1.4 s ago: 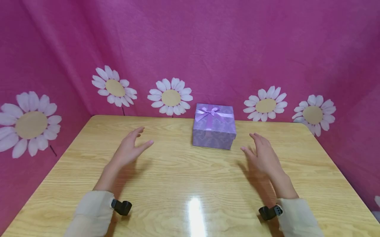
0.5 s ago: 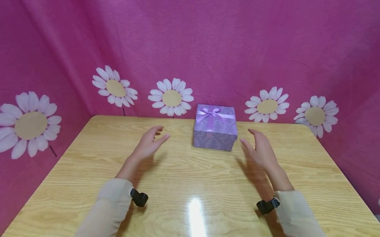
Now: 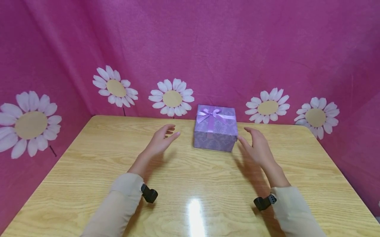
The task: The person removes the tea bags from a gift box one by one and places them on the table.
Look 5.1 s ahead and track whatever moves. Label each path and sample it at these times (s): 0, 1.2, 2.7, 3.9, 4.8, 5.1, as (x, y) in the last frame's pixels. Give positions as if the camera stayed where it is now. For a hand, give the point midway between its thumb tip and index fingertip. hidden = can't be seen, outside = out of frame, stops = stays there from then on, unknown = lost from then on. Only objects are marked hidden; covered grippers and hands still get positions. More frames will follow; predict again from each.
purple gift box base: (214, 141) (214, 141) (212, 146) (204, 160) (197, 173) (194, 178)
purple box lid with ribbon bow: (216, 121) (216, 121) (214, 126) (206, 137) (198, 147) (196, 150)
left hand: (181, 128) (192, 124) (196, 130) (187, 143) (177, 154) (175, 157)
right hand: (242, 131) (237, 126) (235, 131) (229, 142) (222, 152) (221, 156)

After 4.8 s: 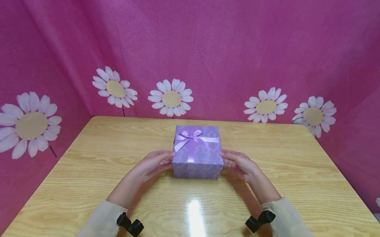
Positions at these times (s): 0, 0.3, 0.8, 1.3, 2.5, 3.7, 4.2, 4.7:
purple gift box base: (197, 172) (194, 177) (190, 183) (188, 185) (187, 181) stops
purple box lid with ribbon bow: (198, 146) (195, 150) (193, 155) (192, 156) (192, 155) (193, 146) (195, 142) (200, 137)
left hand: (177, 153) (174, 157) (171, 162) (171, 163) (171, 158) (171, 148) (172, 143) (175, 138)
right hand: (221, 151) (220, 155) (218, 160) (217, 162) (217, 156) (220, 149) (221, 143) (226, 139)

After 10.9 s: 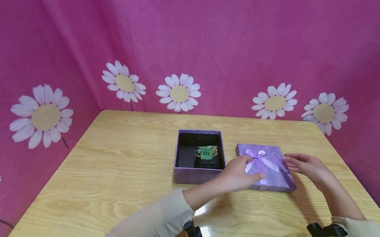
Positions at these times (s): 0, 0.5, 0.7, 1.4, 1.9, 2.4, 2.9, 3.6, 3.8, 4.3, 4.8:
left hand: (257, 165) (228, 147) (216, 142) (207, 147) (205, 150) (205, 150) (206, 150) (207, 147) stops
right hand: (284, 156) (271, 149) (264, 148) (248, 145) (233, 146) (225, 147) (222, 151) stops

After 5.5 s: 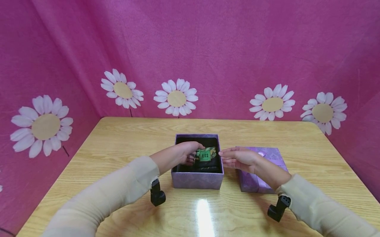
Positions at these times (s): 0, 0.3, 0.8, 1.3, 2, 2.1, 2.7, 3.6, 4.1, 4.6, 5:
left hand: (204, 149) (202, 150) (202, 149) (201, 147) (201, 147) (201, 148) (202, 147) (202, 143) (206, 142) (204, 142) (207, 146)

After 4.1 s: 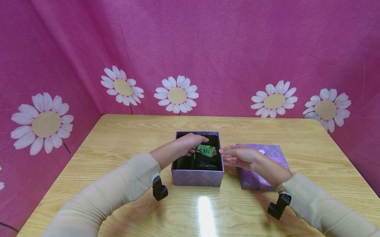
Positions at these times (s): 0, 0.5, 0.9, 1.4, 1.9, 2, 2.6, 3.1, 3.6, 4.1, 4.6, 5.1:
green and black tea bag: (206, 152) (206, 150) (208, 150) (206, 148) (204, 150) (203, 149) (193, 133) (171, 122) (162, 123) (160, 128) (160, 135) (161, 134)
left hand: (206, 139) (204, 139) (208, 144) (203, 146) (200, 148) (199, 146) (188, 132) (167, 122) (160, 124) (158, 128) (160, 134) (158, 134)

